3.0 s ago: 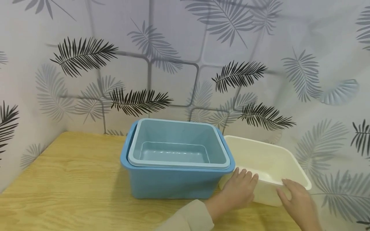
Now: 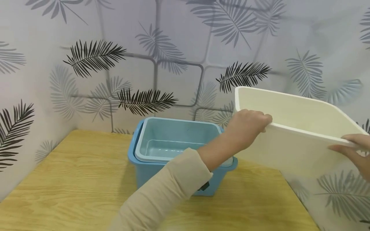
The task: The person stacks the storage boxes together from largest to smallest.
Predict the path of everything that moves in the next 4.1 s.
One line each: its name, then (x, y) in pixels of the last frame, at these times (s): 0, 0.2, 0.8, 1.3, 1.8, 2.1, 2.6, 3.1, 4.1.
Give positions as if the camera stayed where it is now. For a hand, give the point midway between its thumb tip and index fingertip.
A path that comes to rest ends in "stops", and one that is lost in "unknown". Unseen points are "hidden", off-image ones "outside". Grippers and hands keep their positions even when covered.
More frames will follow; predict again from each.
white plastic storage box: (295, 130) (279, 129) (245, 122) (221, 120) (201, 119) (196, 122) (193, 125) (189, 128) (184, 135)
left hand: (258, 128) (244, 127) (216, 123) (194, 121) (178, 120) (173, 122) (170, 127) (168, 134) (166, 146)

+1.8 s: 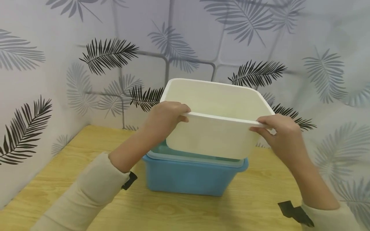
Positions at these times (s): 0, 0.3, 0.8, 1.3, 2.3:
white plastic storage box: (213, 118) (208, 121) (204, 124) (201, 127) (195, 134)
left hand: (190, 118) (184, 121) (182, 126) (179, 133) (176, 144)
right hand: (250, 126) (243, 128) (237, 132) (231, 139) (224, 150)

